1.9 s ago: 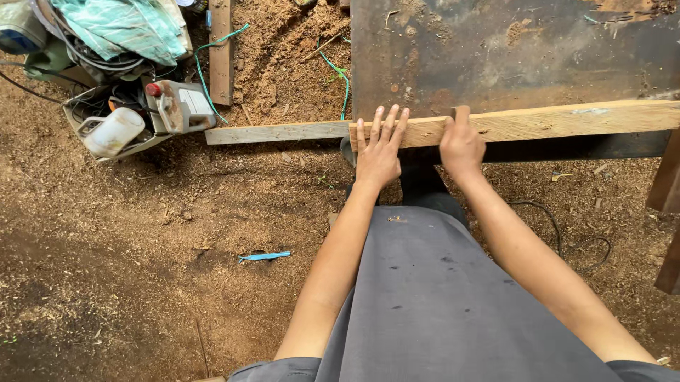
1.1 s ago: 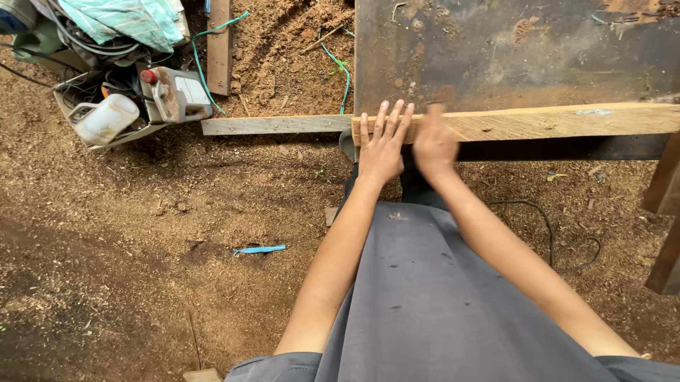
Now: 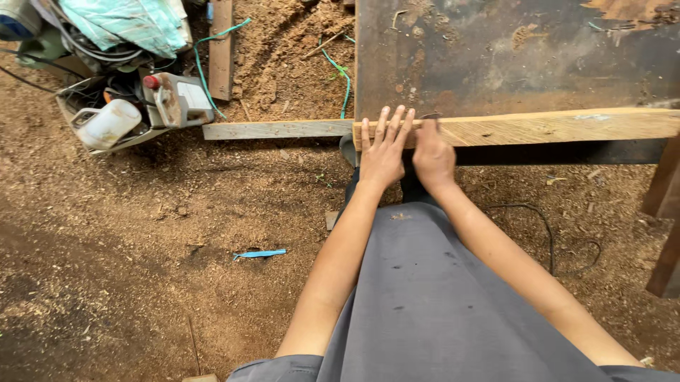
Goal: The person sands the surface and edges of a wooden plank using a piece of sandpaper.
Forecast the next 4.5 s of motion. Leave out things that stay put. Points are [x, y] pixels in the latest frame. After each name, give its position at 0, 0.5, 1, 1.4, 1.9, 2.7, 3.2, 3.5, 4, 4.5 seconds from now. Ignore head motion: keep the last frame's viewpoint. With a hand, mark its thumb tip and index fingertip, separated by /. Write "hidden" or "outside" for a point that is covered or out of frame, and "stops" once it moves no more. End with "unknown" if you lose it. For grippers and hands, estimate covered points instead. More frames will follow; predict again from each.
small dark piece of sandpaper: [430, 118] [442, 124] [401, 116] [424, 112] [426, 113] [425, 113] [424, 115] [411, 114] [410, 119] [402, 119]
left hand: [392, 156]/[412, 112] [397, 158]/[401, 114] [367, 149]/[352, 117] [373, 142]/[363, 120] [377, 143]/[371, 127] [368, 124]/[363, 121] [376, 132]/[375, 127] [374, 135]/[372, 134] [382, 144]/[379, 125] [362, 126]/[361, 123]
right hand: [423, 130]/[427, 130] [438, 131]/[439, 129] [387, 126]/[390, 123] [414, 120]/[417, 118] [419, 118]/[425, 117] [418, 120]/[424, 121] [417, 120]/[424, 121] [400, 125]/[405, 125] [403, 117]/[404, 120] [400, 116]/[404, 118]

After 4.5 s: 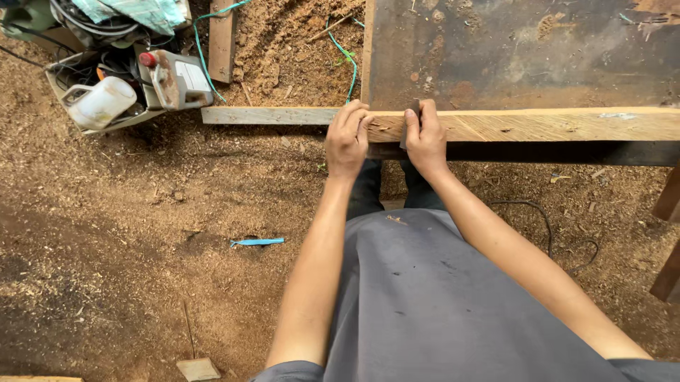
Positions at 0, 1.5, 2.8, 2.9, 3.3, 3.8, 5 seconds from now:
small dark piece of sandpaper: [412, 112] [374, 112] [421, 105] [395, 114] [375, 126] [397, 116] [445, 123]
left hand: [371, 117]/[369, 114] [369, 135]/[365, 106] [378, 145]/[367, 112] [373, 140]/[367, 112] [366, 149]/[369, 107] [356, 127]/[356, 101] [370, 126]/[373, 113]
right hand: [411, 108]/[414, 111] [372, 121]/[373, 119] [413, 122]/[413, 119] [398, 131]/[395, 127] [379, 148]/[373, 140] [396, 130]/[393, 129] [438, 134]/[439, 134]

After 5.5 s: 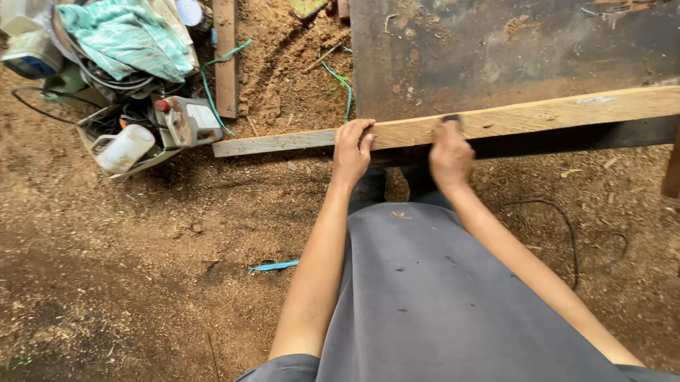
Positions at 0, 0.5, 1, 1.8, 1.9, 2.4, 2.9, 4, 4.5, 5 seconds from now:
small dark piece of sandpaper: [450, 120] [379, 136] [395, 126] [492, 115] [482, 108] [512, 109] [488, 108] [525, 99] [500, 105] [513, 113]
left hand: [368, 137]/[370, 123] [373, 153]/[369, 118] [365, 155]/[362, 119] [427, 155]/[424, 112] [423, 156]/[418, 112] [423, 151]/[426, 118] [428, 147]/[432, 124] [428, 146]/[433, 121] stops
right hand: [435, 133]/[432, 131] [388, 146]/[387, 147] [396, 139]/[395, 141] [478, 118]/[479, 120] [480, 117]/[483, 116] [499, 114]/[496, 116] [480, 119]/[477, 119] [505, 107]/[501, 110] [494, 119]/[494, 109] [503, 123]/[507, 126]

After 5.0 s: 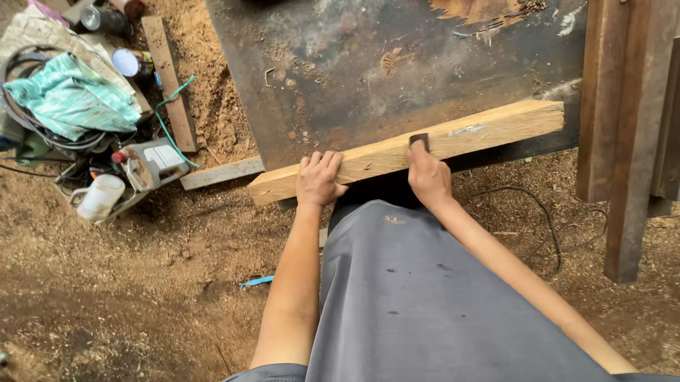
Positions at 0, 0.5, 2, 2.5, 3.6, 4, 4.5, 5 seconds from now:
small dark piece of sandpaper: [419, 140] [462, 128] [481, 115] [444, 120] [504, 112] [491, 101] [423, 138] [442, 114]
left hand: [345, 183]/[342, 154] [345, 183]/[338, 156] [414, 165]/[409, 130] [417, 163]/[411, 132] [418, 162]/[407, 130] [418, 161]/[408, 133] [390, 181]/[370, 137] [377, 179]/[370, 144]
right hand: [410, 152]/[416, 153] [455, 135]/[456, 138] [469, 123]/[471, 123] [440, 137]/[440, 128] [492, 118]/[496, 114] [485, 111]/[484, 110] [424, 150]/[422, 146] [437, 124]/[440, 120]

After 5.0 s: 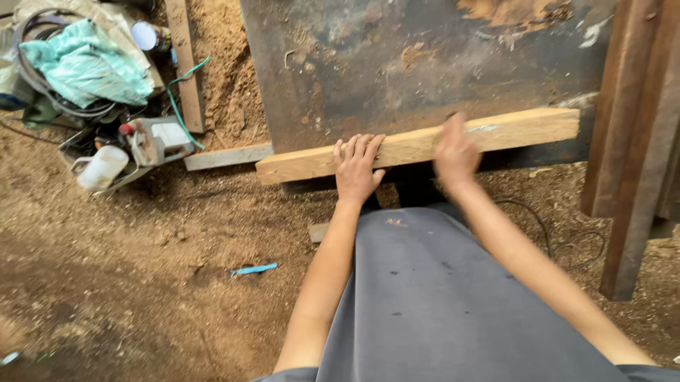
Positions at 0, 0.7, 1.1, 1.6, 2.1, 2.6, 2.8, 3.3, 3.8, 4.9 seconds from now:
small dark piece of sandpaper: [453, 117] [395, 121] [376, 135] [373, 132] [416, 117] [343, 156] [355, 152] [340, 168] [384, 129] [376, 129]
left hand: [381, 174]/[379, 138] [353, 172]/[342, 138] stops
right hand: [446, 126]/[450, 123] [387, 130]/[392, 133] [371, 142]/[376, 139] [368, 147]/[367, 145] [407, 122]/[407, 121] [355, 172]/[348, 162] [357, 170]/[346, 156] [357, 178]/[343, 170] [383, 146]/[377, 137] [371, 140]/[371, 132]

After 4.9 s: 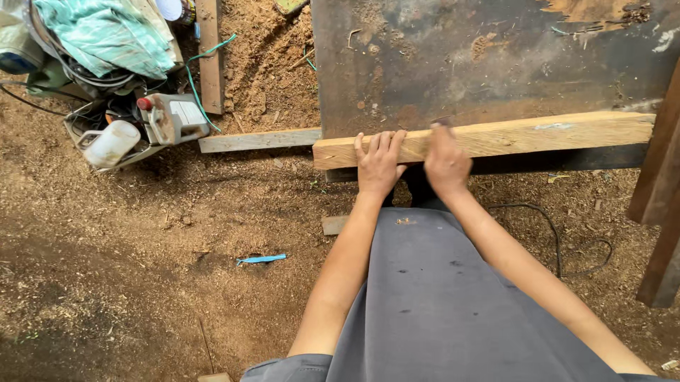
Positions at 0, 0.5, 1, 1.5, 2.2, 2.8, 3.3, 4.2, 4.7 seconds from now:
small dark piece of sandpaper: [441, 124] [431, 134] [442, 146] [413, 143] [421, 161] [395, 143] [436, 137] [523, 118] [512, 126]
left hand: [404, 167]/[401, 131] [396, 166]/[395, 123] [401, 165]/[389, 117] [404, 168]/[383, 114] [403, 172]/[386, 117] [396, 165]/[386, 118] [418, 172]/[411, 120] [437, 170]/[427, 124] [481, 156]/[495, 114]
right hand: [434, 135]/[434, 127] [429, 147]/[422, 143] [441, 162]/[437, 154] [412, 156]/[412, 151] [421, 175]/[419, 169] [395, 159]/[392, 151] [442, 145]/[446, 144] [507, 129]/[507, 132] [507, 140]/[508, 134]

